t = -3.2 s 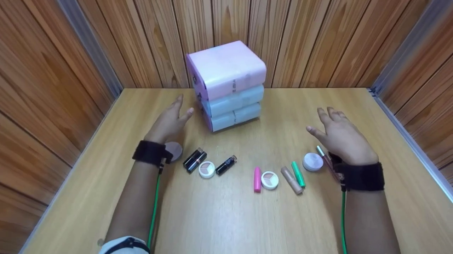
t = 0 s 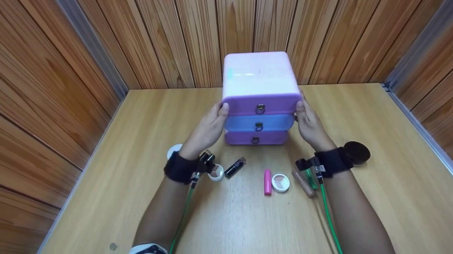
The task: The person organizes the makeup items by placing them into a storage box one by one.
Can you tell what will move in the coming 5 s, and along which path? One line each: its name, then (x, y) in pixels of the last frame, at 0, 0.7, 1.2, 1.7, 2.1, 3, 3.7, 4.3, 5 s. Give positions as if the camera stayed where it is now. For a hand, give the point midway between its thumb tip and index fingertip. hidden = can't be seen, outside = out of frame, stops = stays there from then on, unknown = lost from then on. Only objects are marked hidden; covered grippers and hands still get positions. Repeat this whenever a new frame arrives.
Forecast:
purple drawer with ring pull: (260, 105) (261, 105) (261, 105) (261, 105) (263, 111) (264, 122) stops
left hand: (228, 102) (232, 114) (233, 116) stops
right hand: (301, 95) (297, 103) (276, 120) (261, 124) (262, 130) (264, 145) (265, 151) (293, 139) (337, 138)

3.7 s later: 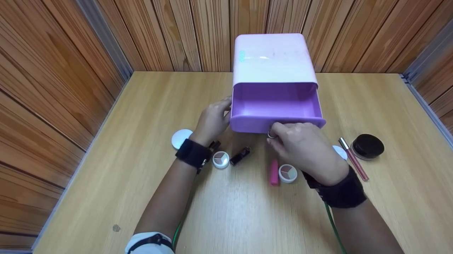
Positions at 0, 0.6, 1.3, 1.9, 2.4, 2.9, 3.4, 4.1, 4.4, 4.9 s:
red lip gloss with silver cap: (354, 159) (354, 159) (354, 159) (354, 159) (346, 149) (345, 135) (348, 121) (354, 97) (347, 93) (308, 94)
right hand: (276, 139) (308, 127) (352, 129) (354, 148) (350, 148) (347, 135) (346, 110) (359, 95) (351, 94) (319, 101)

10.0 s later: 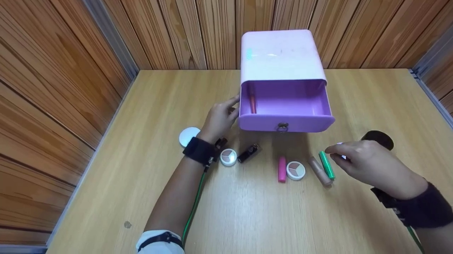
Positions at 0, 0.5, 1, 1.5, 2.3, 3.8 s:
green makeup tube: (327, 165) (327, 165) (328, 164) (328, 165) (324, 158) (266, 94)
right hand: (333, 155) (332, 166) (326, 169) (325, 170) (324, 156) (267, 92)

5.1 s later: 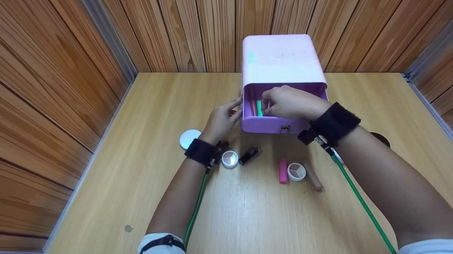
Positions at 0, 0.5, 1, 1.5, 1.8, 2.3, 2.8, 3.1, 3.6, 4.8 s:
right hand: (267, 115) (269, 109) (300, 98) (324, 128) (321, 153) (313, 169) (314, 174) (320, 172) (319, 181) unknown

